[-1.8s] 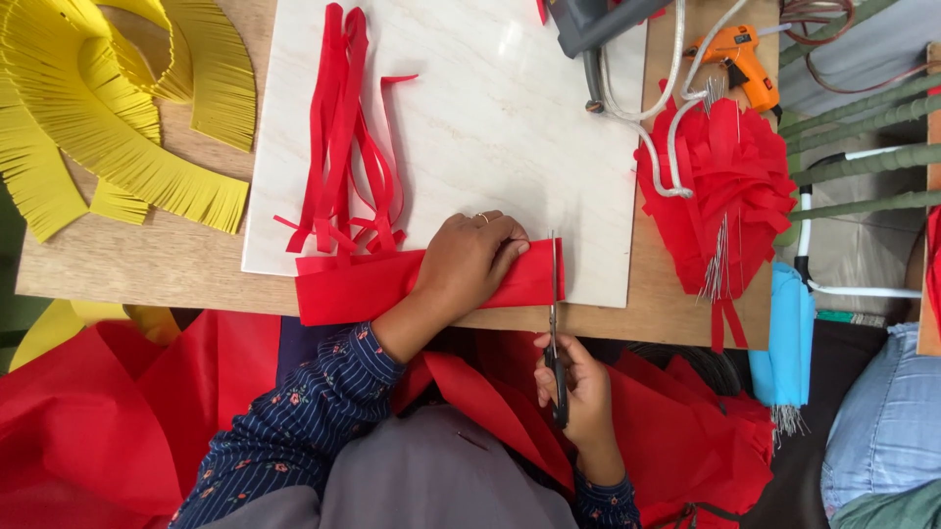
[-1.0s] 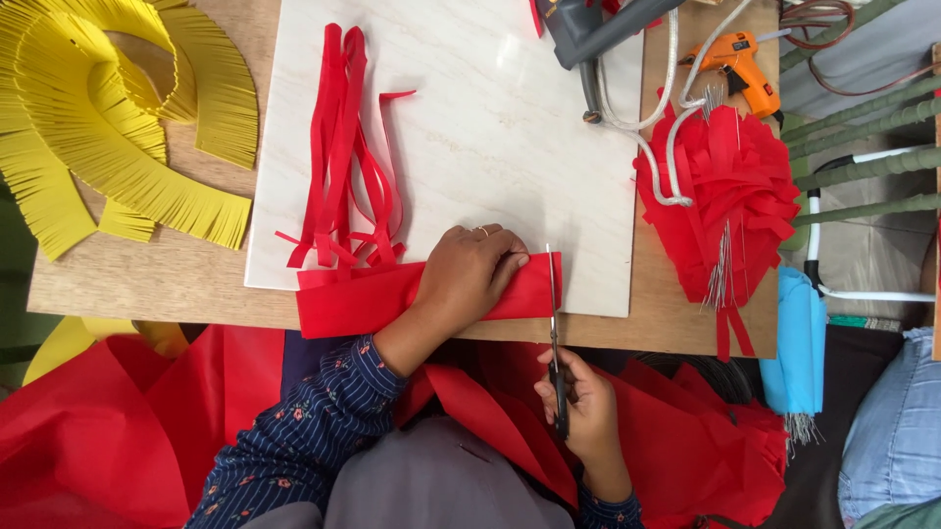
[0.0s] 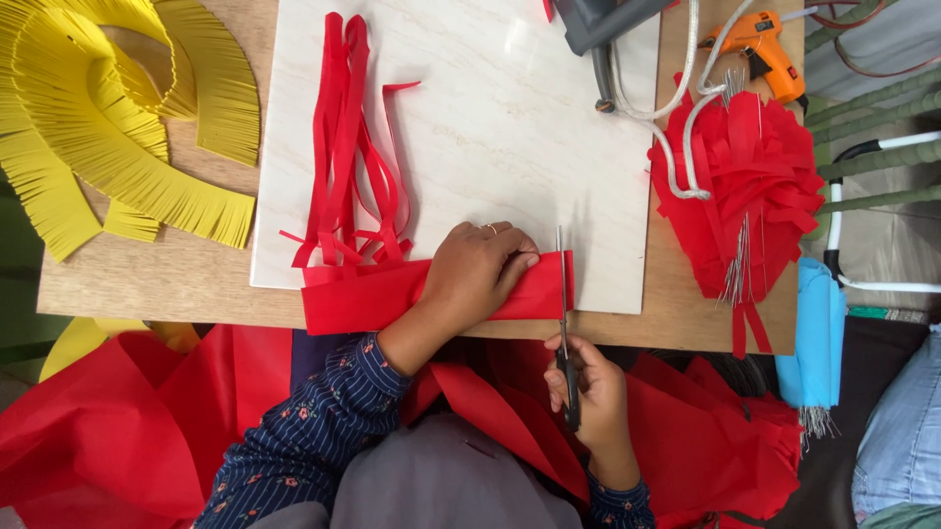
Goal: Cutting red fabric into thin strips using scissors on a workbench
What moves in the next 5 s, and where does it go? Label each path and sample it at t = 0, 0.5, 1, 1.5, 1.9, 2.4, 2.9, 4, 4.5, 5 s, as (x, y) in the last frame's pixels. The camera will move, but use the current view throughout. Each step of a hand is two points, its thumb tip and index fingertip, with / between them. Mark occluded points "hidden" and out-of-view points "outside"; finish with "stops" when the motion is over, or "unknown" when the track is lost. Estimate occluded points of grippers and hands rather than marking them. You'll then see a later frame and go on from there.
black-handled scissors: (565, 335) (564, 334) (583, 336) (565, 391) (552, 364) (553, 356) (554, 353) (554, 349) (554, 339) (555, 338)
right hand: (546, 366)/(547, 348) (545, 367)/(547, 349) (562, 375)/(564, 347) (548, 439)/(542, 382) (532, 401)/(534, 369) (531, 392)/(536, 364) (532, 390)/(538, 370) (535, 392)/(540, 372) (532, 380)/(538, 361) (532, 381)/(537, 364)

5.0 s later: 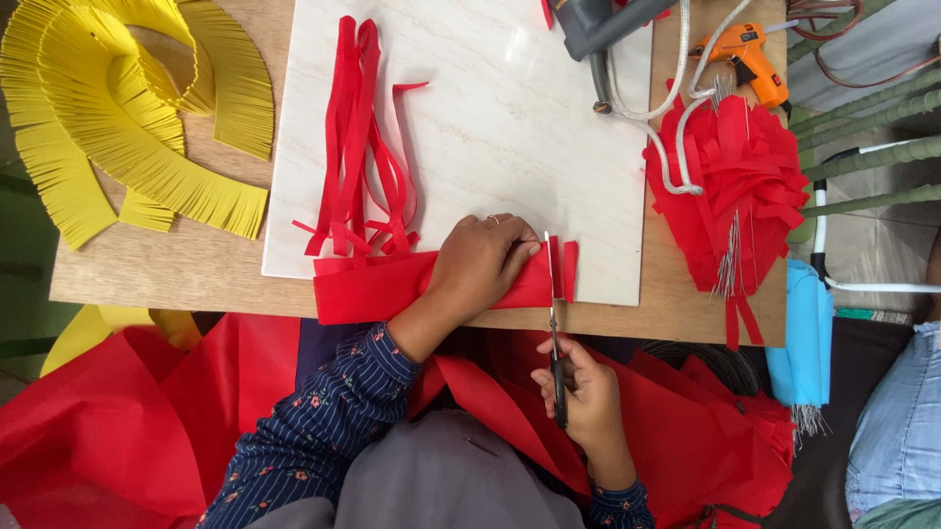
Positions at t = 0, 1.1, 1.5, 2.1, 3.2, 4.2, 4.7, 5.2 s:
black-handled scissors: (556, 329) (584, 258) (591, 257) (598, 266) (553, 365) (570, 267) stops
small red fabric strip: (570, 272) (610, 263) stops
left hand: (534, 242)/(530, 246) (533, 249)/(530, 245) (521, 246)/(513, 244) (516, 248)/(510, 245) (515, 244)/(503, 248) (513, 247)/(511, 246) (513, 248)/(508, 243) (521, 253)/(511, 248)
right hand: (534, 371)/(539, 354) (535, 290)/(569, 277) (538, 289)/(572, 275) (542, 299)/(577, 283) (526, 399)/(534, 370) (540, 300)/(566, 282) (541, 297)/(567, 280) (548, 295)/(570, 282)

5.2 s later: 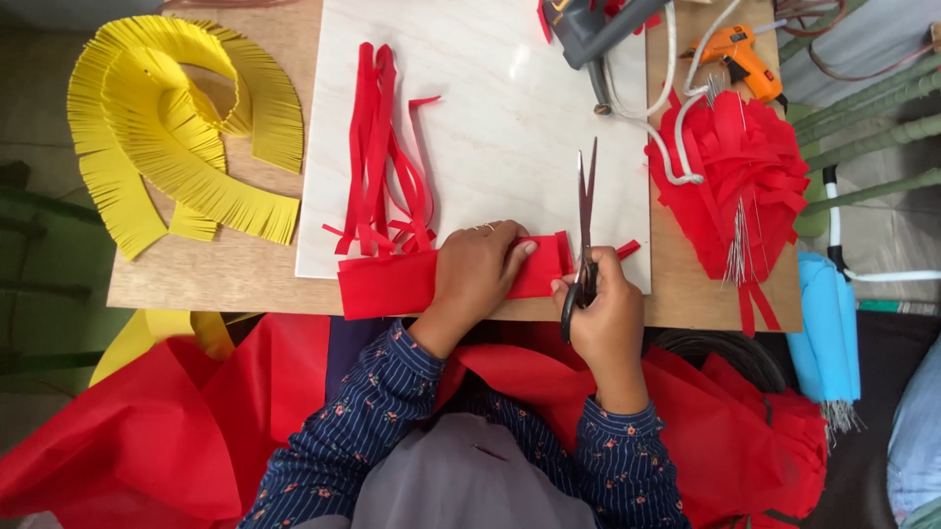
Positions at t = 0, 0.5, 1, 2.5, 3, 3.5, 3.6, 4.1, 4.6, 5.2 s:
black-handled scissors: (584, 253) (615, 222) (591, 229) (599, 204) (641, 247) (610, 273) (609, 274) (575, 366) (551, 346) (557, 335)
right hand: (558, 285)/(579, 270) (559, 253)/(589, 233) (548, 262)/(576, 240) (559, 251)/(584, 227) (582, 274)/(615, 257) (564, 297)/(594, 288) (562, 300)/(592, 291) (543, 399)/(553, 382) (522, 384)/(536, 360) (532, 366)/(539, 350)

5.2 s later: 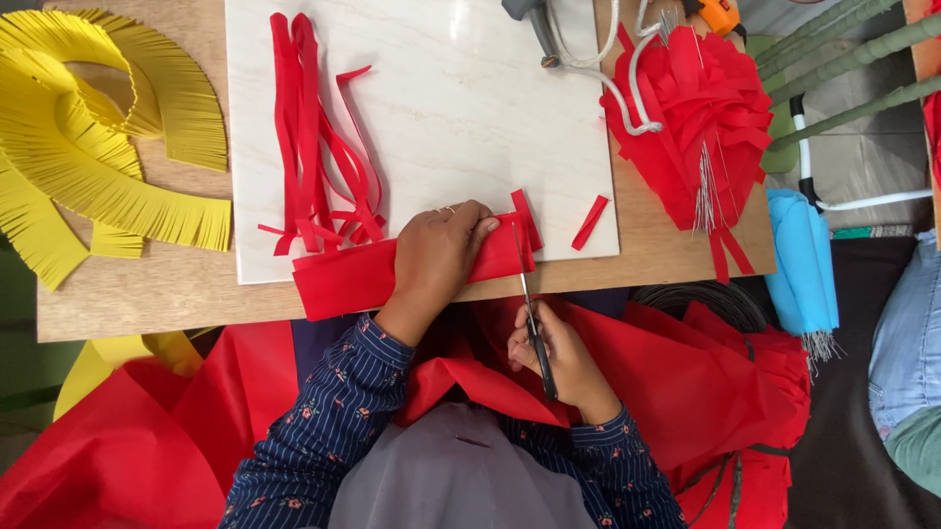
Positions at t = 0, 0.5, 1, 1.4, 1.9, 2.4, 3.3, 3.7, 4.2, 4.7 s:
black-handled scissors: (531, 309) (531, 307) (529, 306) (529, 308) (530, 307) (531, 302) (531, 292) (530, 285) (552, 290) (591, 173)
small red fabric strip: (590, 222) (590, 222) (590, 222) (590, 222) (590, 222) (590, 222) (590, 222) (590, 222) (590, 222) (576, 197)
right hand: (507, 345)/(515, 326) (507, 345)/(515, 330) (506, 345)/(515, 332) (505, 346)/(514, 334) (507, 345)/(517, 340) (509, 346)/(517, 338) (508, 332)/(518, 332) (509, 325)/(519, 327) (535, 319)/(542, 317) (567, 213)/(602, 201)

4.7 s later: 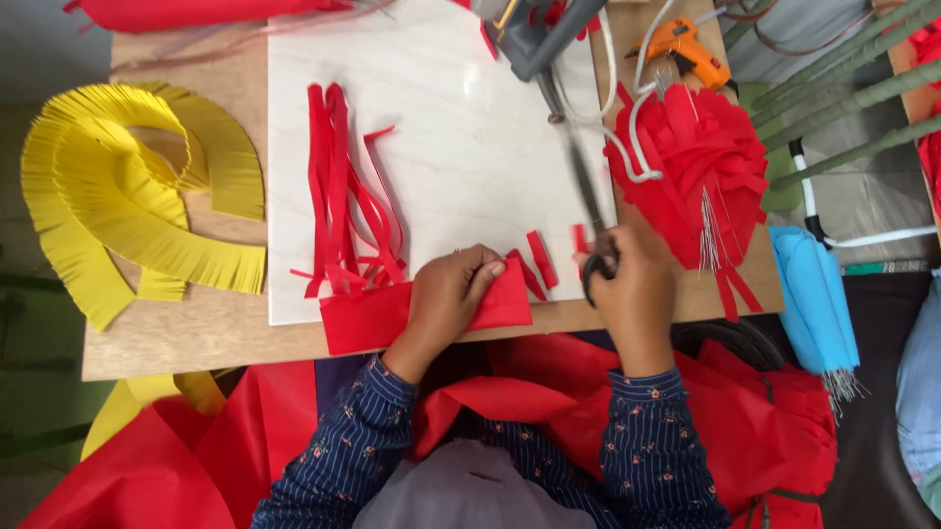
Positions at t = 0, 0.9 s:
black-handled scissors: (594, 220) (561, 254)
small red fabric strip: (581, 242) (562, 236)
right hand: (573, 258)/(606, 247) (520, 292)/(553, 275)

